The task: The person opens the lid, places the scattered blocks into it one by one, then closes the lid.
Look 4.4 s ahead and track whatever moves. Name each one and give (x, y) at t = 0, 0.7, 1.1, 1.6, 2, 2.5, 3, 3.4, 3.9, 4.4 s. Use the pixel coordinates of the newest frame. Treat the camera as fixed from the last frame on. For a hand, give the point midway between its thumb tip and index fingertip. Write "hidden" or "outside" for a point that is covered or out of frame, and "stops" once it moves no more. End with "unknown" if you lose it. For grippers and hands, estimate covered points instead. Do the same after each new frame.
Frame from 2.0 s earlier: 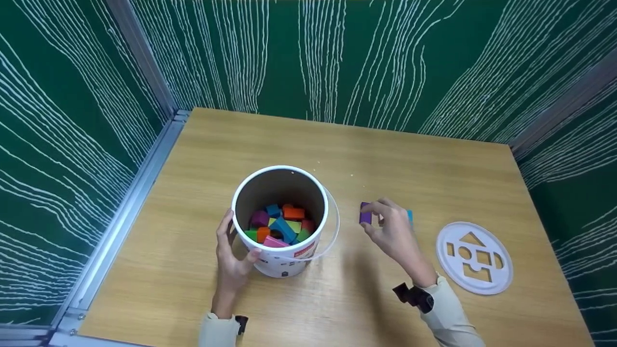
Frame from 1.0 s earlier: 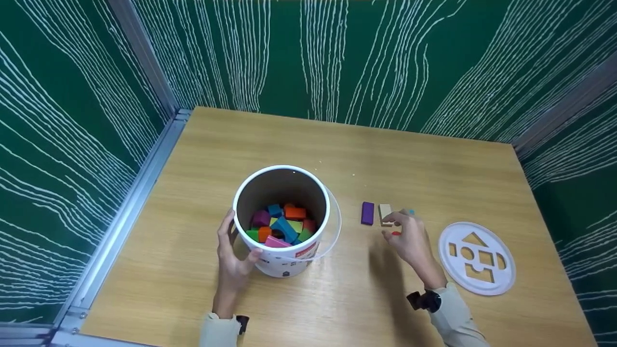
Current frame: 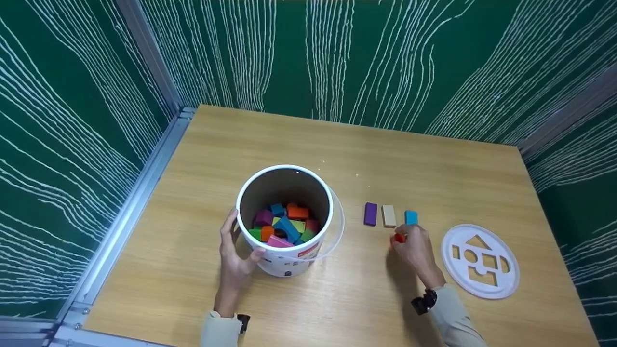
red-orange cylinder block: (399, 238) (391, 242) (391, 243) (391, 236) (388, 226) (381, 218) (370, 208) (360, 202) (340, 200) (320, 204)
right hand: (407, 234) (402, 240) (401, 241) (400, 233) (397, 225) (389, 216) (376, 207) (365, 203) (344, 201) (324, 205)

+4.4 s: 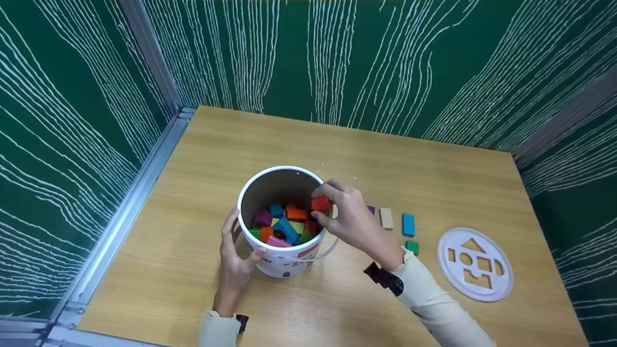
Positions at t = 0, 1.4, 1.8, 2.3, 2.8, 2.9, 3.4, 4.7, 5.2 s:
red-orange cylinder block: (321, 204) (301, 212) (300, 217) (299, 223) stops
right hand: (325, 206) (308, 216) (307, 216) (307, 215) (323, 203) (328, 201) (353, 195) (377, 211) (378, 215)

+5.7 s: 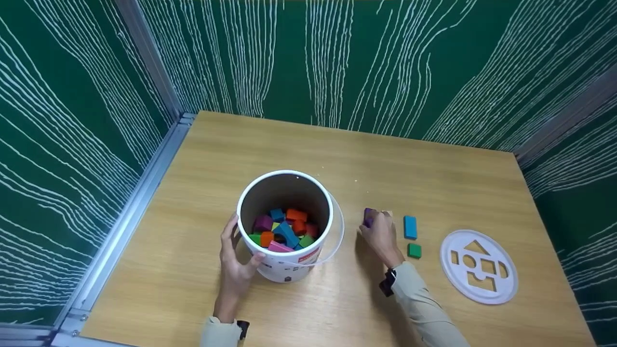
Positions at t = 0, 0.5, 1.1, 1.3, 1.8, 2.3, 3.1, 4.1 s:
purple rectangular block: (369, 217) (370, 216) (368, 220) (370, 222) (372, 223) (373, 220) (368, 214) (364, 199)
right hand: (377, 220) (380, 220) (384, 220) (387, 218) (390, 218) (389, 216) (386, 210) (384, 199)

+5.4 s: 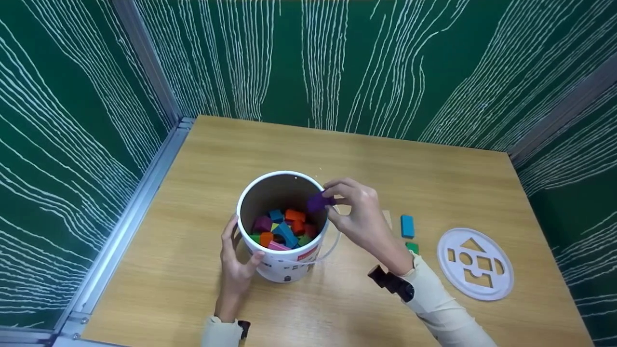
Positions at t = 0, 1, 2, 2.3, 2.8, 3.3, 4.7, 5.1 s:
purple rectangular block: (319, 202) (306, 215) (299, 242) stops
right hand: (335, 201) (314, 215) (306, 222) (310, 220) (333, 209) (364, 202) (395, 218) (395, 222)

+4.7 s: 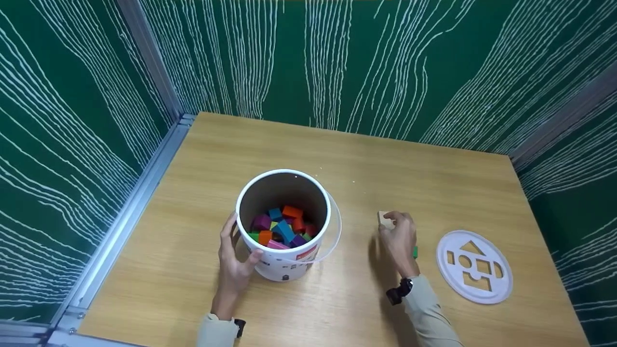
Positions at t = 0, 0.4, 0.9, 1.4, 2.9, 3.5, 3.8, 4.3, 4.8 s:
natural wood rectangular block: (385, 220) (384, 219) (383, 220) (379, 225) (378, 230) (374, 229) (372, 226) (367, 219) (364, 215)

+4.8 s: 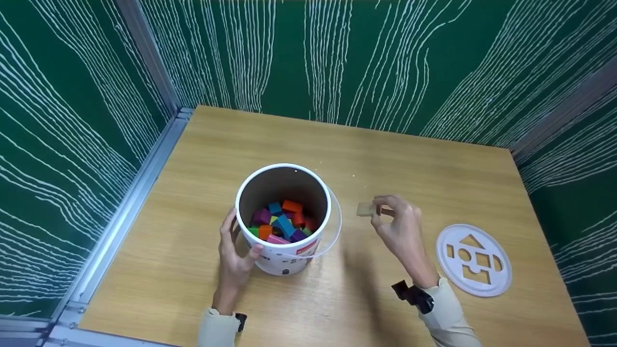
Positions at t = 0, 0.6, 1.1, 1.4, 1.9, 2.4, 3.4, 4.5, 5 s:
natural wood rectangular block: (366, 209) (364, 202) (360, 192) (349, 190) (328, 192) (313, 200) (306, 225) (307, 232) (307, 232)
right hand: (388, 208) (387, 200) (380, 192) (370, 189) (346, 191) (328, 196) (311, 205) (313, 216) (336, 214)

